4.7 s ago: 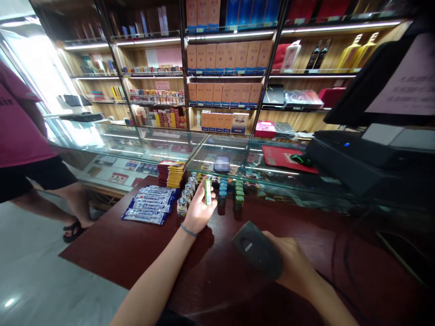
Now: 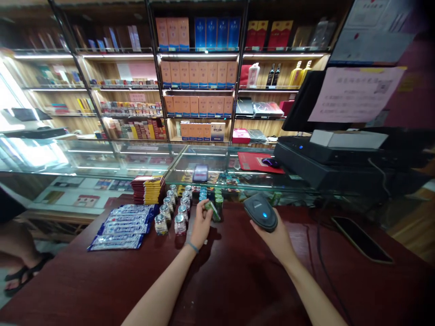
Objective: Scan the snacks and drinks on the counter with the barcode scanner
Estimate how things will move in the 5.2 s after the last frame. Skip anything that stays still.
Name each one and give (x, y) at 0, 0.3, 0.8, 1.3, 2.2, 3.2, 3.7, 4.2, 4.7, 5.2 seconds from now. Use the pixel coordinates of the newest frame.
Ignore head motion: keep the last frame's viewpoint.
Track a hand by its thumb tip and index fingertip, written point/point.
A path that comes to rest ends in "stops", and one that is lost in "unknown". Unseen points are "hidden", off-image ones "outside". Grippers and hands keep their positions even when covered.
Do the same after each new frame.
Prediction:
gray handheld barcode scanner: (261, 212) (239, 236) (237, 244) (258, 216) (348, 207) (348, 209) (335, 207) (300, 209) (270, 211) (270, 211)
green mint tin: (213, 211) (199, 208) (200, 208) (215, 217) (276, 209) (273, 202) (279, 202) stops
left hand: (212, 209)/(209, 201) (196, 199)/(198, 191) (196, 198)/(199, 191) (216, 212)/(215, 198) (280, 213)/(274, 206) (276, 206)/(275, 200) (261, 206)/(256, 197) (217, 210)/(213, 203) (222, 217)/(219, 198) (218, 214)/(218, 203)
right hand: (252, 222)/(258, 211) (250, 250)/(239, 226) (250, 256)/(239, 241) (259, 229)/(261, 215) (326, 211)/(339, 212) (326, 212)/(339, 214) (317, 211)/(329, 210) unknown

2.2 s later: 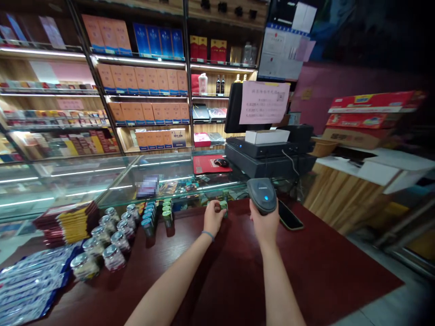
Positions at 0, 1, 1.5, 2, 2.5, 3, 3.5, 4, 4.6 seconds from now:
gray handheld barcode scanner: (262, 194) (264, 195) (255, 195) (232, 204) (210, 212) (209, 212) (205, 214) (182, 244) (181, 248)
green mint tin: (222, 207) (222, 200) (226, 199) stops
green mint tin: (168, 218) (168, 218) (168, 218) (168, 218) (166, 217) (165, 222) (166, 222) (148, 221) (141, 220)
left hand: (225, 209)/(221, 205) (225, 203)/(223, 198) (205, 208)/(201, 200) (160, 226)/(156, 219) (171, 230)/(166, 210) (166, 228)/(165, 217) (167, 227)/(165, 220) (141, 214)/(148, 203) (137, 214)/(142, 204)

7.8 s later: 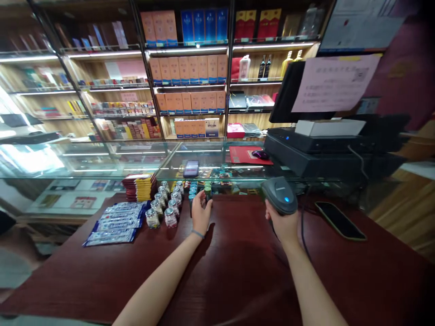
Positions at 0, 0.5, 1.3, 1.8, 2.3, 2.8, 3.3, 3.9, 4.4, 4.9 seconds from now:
gray handheld barcode scanner: (281, 195) (260, 200) (251, 204) (225, 226) (239, 210) (283, 192) (308, 192) (312, 194) (312, 193) (290, 193)
green mint tin: (207, 192) (205, 194) (208, 206) (199, 204) (204, 206) (235, 201) (266, 201) (269, 198) stops
left hand: (210, 200)/(204, 191) (216, 202)/(207, 185) (208, 201)/(204, 193) (197, 199)/(197, 189) (202, 202)/(199, 191) (238, 201)/(230, 196) (270, 203)/(265, 199) (272, 200)/(266, 195) (272, 202)/(262, 192) (218, 194)/(213, 187)
right hand: (264, 200)/(274, 202) (248, 206)/(257, 202) (244, 214)/(249, 203) (236, 237)/(227, 221) (240, 221)/(241, 207) (275, 200)/(283, 195) (296, 199)/(307, 198) (296, 200)/(309, 198) (296, 198)/(307, 197) (275, 199)/(281, 197)

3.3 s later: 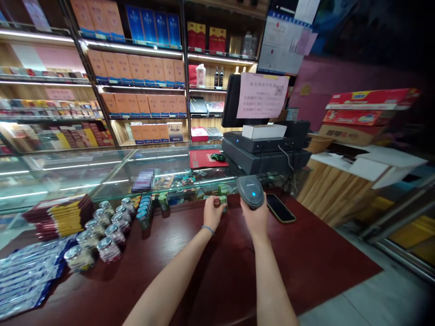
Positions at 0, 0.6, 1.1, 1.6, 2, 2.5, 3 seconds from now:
gray handheld barcode scanner: (250, 190) (254, 191) (253, 191) (236, 194) (217, 201) (212, 205) (207, 206)
green mint tin: (164, 204) (164, 204) (164, 204) (164, 204) (159, 203) (165, 204) (171, 213)
left hand: (225, 204)/(221, 201) (227, 201)/(222, 197) (227, 203)/(219, 195) (173, 206)/(167, 199) (168, 208)/(161, 194) (167, 209)/(165, 198) (171, 211)/(169, 200)
right hand: (241, 198)/(250, 196) (242, 199)/(252, 195) (242, 198)/(250, 195) (224, 202)/(230, 199) (205, 210)/(212, 209) (202, 213)/(210, 207) (200, 217)/(206, 205)

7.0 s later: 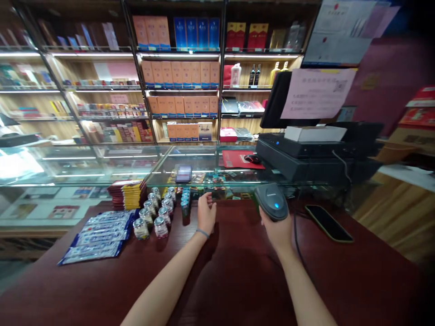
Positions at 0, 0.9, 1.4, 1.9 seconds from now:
gray handheld barcode scanner: (272, 201) (249, 209) (246, 208) (221, 231)
green mint tin: (201, 192) (201, 195) (204, 208) (198, 208)
left hand: (213, 204)/(211, 194) (205, 197)/(203, 192) (204, 203)/(203, 197) (198, 202)/(198, 196)
right hand: (257, 207)/(264, 204) (239, 216)/(246, 214) (238, 217)/(244, 207) (230, 243)/(224, 226)

